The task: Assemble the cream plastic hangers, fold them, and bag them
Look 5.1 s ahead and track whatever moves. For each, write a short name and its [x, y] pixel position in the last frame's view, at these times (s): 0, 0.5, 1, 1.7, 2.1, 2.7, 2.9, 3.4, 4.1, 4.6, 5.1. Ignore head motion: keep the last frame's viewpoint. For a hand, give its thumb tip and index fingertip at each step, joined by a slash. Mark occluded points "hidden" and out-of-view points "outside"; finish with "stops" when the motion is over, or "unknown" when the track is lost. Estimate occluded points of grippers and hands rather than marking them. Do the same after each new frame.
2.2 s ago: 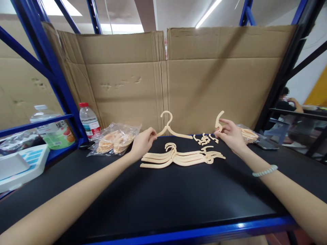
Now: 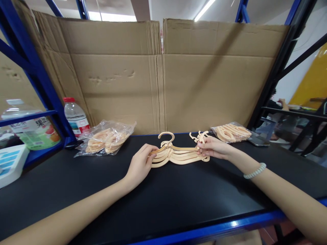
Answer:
cream plastic hanger: [170, 146] [169, 147] [163, 137] [169, 160] [169, 164] [168, 163] [169, 162] [169, 158] [167, 154] stops
cream hooked hanger end piece: [201, 138] [202, 138] [204, 135] [209, 154] [209, 160] hidden hidden hidden hidden hidden hidden
bunch of small cream hanger end pieces: [197, 137] [197, 137] [197, 137] [197, 137] [197, 137] [197, 137] [197, 137] [197, 137] [197, 137] [193, 135] [190, 135]
left hand: [153, 154]/[158, 153] [153, 154]/[158, 154] [153, 151]/[156, 148] [153, 168]/[153, 171] [150, 168]/[150, 173] [179, 204]/[176, 172] [179, 201]/[175, 170] [175, 184]/[170, 160] [175, 179]/[171, 157] unknown
right hand: [197, 145]/[199, 147] [194, 147]/[200, 147] [199, 136]/[196, 137] [211, 151]/[209, 151] [208, 157]/[208, 157] [187, 175]/[179, 154] [187, 169]/[180, 153] [186, 165]/[181, 150] [190, 145]/[190, 134] unknown

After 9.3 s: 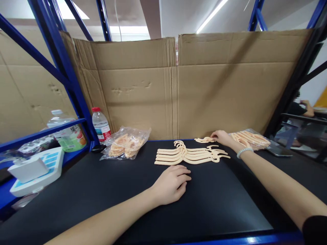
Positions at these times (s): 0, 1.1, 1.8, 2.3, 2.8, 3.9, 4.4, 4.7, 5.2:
cream plastic hanger: [183, 158] [183, 158] [183, 158] [189, 149] [200, 145] [201, 150] stops
cream hooked hanger end piece: hidden hidden hidden [234, 160] hidden hidden hidden hidden [232, 153]
cream hooked hanger end piece: [211, 140] [182, 143] [160, 159] [152, 147] [155, 149] [160, 152] [159, 154] stops
left hand: [186, 183]/[192, 181] [187, 172]/[184, 163] [173, 158]/[173, 167] [168, 150]/[164, 150] [166, 151]/[164, 153] [168, 157]/[164, 158] [168, 158]/[165, 158] [167, 160]/[165, 158] [168, 162]/[165, 160]
right hand: [213, 138]/[211, 140] [196, 148]/[196, 148] [198, 163]/[195, 161] [203, 159]/[204, 160] [206, 153]/[204, 153] stops

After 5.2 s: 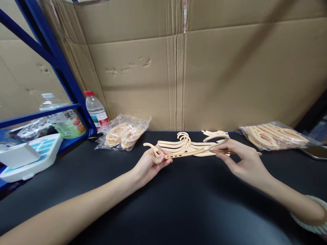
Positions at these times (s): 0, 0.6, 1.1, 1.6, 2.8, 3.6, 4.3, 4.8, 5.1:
cream plastic hanger: [211, 148] [208, 144] [205, 134] [193, 158] stops
cream hooked hanger end piece: [257, 154] [261, 160] [267, 167] [258, 170] [267, 174] [272, 178] [267, 171] [269, 178] [269, 178]
cream hooked hanger end piece: [154, 150] [151, 150] [156, 143] [142, 183] [147, 159] stops
left hand: [167, 158]/[163, 156] [166, 157]/[161, 156] [187, 186]/[185, 183] [192, 210]/[192, 178] [184, 185]/[188, 165] [183, 185]/[189, 171] [182, 185]/[190, 173] [183, 189]/[196, 182] [183, 188]/[196, 185]
right hand: [218, 152]/[215, 151] [218, 153]/[214, 152] [216, 150]/[214, 149] [210, 166]/[209, 168] [219, 164]/[215, 167] [212, 165]/[213, 169] [213, 166]/[212, 167] [232, 138]/[228, 138] [230, 139]/[222, 137]

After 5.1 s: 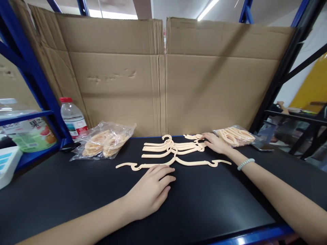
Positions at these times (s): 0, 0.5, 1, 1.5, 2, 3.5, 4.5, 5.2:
cream plastic hanger: [171, 150] [171, 150] [171, 150] [171, 150] [171, 150] [176, 138] [185, 132] [187, 136]
cream hooked hanger end piece: hidden hidden [201, 137] [203, 137] [178, 158] [164, 170] [128, 147] [136, 147]
left hand: [167, 187]/[177, 182] [167, 187]/[177, 183] [166, 187]/[177, 183] [166, 187]/[177, 184] [168, 178]/[170, 155] [166, 172]/[171, 172] [147, 147]/[142, 144] [151, 151]/[145, 154]
right hand: [205, 141]/[200, 140] [202, 141]/[198, 141] [204, 139]/[202, 142] [204, 136]/[208, 139] [189, 144]/[194, 146] [193, 145]/[193, 146] [197, 144]/[195, 141] [199, 143]/[196, 141]

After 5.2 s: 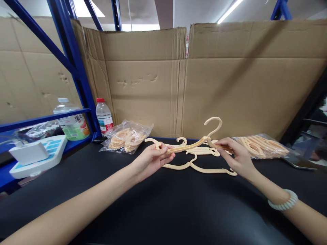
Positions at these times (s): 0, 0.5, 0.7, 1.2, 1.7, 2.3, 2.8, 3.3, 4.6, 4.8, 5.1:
cream plastic hanger: [206, 139] [206, 143] [206, 145] [198, 140] [196, 141] [191, 164] stops
cream hooked hanger end piece: [157, 144] [154, 146] [153, 148] [147, 146] [150, 158] [150, 161] [150, 160] [152, 159] stops
left hand: [170, 150]/[164, 152] [167, 153]/[162, 152] [165, 157]/[161, 154] [162, 152]/[159, 151] [187, 190]/[197, 183] [184, 190]/[188, 177] [183, 189]/[189, 177] [185, 192]/[186, 178] [185, 193]/[185, 178] [185, 194]/[189, 178] [189, 203]/[200, 193]
right hand: [219, 148]/[215, 146] [219, 149]/[216, 148] [218, 152]/[213, 150] [216, 153]/[211, 150] [212, 154]/[208, 153] [214, 175]/[210, 176] [212, 176]/[206, 168] [211, 172]/[209, 170] [215, 172]/[208, 169] stops

